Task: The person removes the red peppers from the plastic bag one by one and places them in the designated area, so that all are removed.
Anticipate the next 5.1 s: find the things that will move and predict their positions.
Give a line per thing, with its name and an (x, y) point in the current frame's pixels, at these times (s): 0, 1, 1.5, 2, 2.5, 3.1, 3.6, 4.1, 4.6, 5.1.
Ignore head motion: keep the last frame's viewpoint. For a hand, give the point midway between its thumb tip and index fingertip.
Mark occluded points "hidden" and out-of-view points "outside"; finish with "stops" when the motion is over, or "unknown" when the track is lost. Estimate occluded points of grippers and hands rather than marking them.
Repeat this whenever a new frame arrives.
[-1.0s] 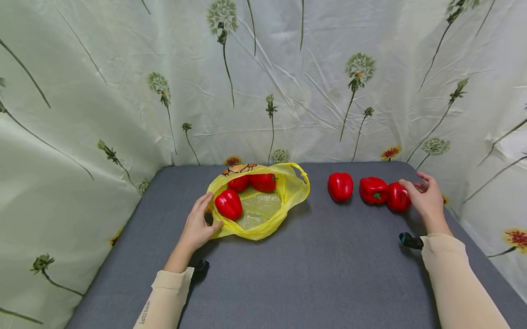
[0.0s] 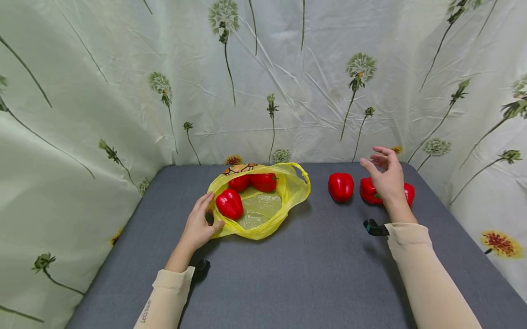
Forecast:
right hand: (369, 152) (305, 161) (286, 164) (269, 170) (247, 187) (235, 196) (232, 199) (230, 202) (226, 200) (225, 201)

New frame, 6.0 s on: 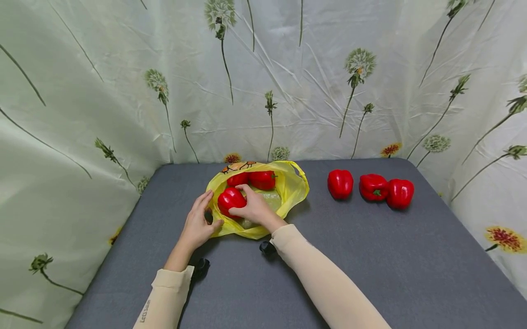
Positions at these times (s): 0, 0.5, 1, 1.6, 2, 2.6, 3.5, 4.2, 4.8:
red bell pepper: (232, 202) (236, 201) (248, 189) (266, 181) (280, 179) (299, 173) (328, 181) (342, 191) (350, 203)
right hand: (229, 199) (235, 197) (248, 186) (266, 178) (279, 175) (304, 169) (333, 176) (348, 188) (355, 200)

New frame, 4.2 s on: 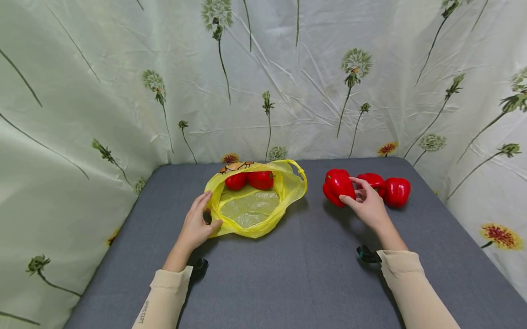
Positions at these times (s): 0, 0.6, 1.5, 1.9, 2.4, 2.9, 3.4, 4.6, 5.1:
red bell pepper: (339, 190) (347, 202) (352, 209) stops
right hand: (345, 187) (352, 199) (356, 207) (356, 208) (354, 209) (358, 202) (347, 185) (268, 184) (258, 184)

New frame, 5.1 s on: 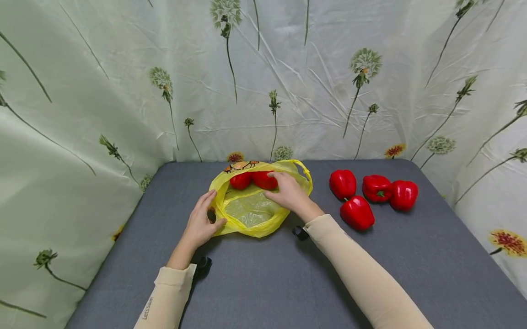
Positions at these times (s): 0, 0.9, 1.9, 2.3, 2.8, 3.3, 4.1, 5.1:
red bell pepper: (265, 180) (262, 177) (261, 181) (262, 183) (259, 190) (257, 197) (265, 189) (288, 179)
right hand: (263, 184) (260, 176) (261, 178) (260, 178) (255, 188) (254, 194) (262, 186) (286, 176)

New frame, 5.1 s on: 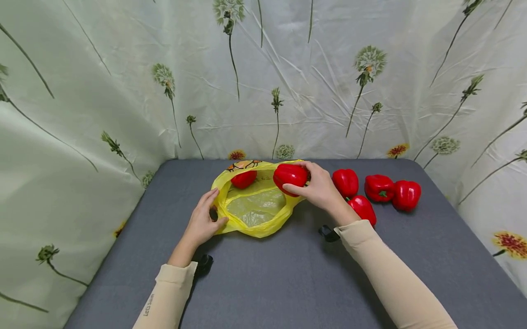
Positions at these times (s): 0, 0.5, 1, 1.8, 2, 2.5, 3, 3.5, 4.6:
red bell pepper: (290, 178) (306, 178) (318, 183) (341, 186) (347, 187) (363, 188) (373, 192) (381, 196) (387, 200)
right hand: (288, 175) (305, 174) (317, 179) (341, 182) (349, 182) (364, 184) (374, 187) (384, 191) (389, 194)

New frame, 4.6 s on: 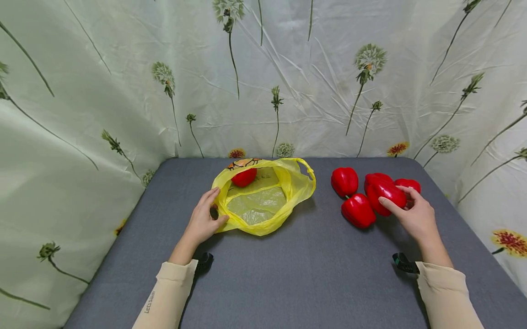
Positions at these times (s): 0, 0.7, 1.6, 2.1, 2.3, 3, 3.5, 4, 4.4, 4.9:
red bell pepper: (386, 198) (387, 202) (385, 206) (384, 207) stops
right hand: (388, 193) (391, 198) (387, 203) (387, 204) (386, 203) (387, 197) (388, 175) (358, 165) (324, 169) (294, 173)

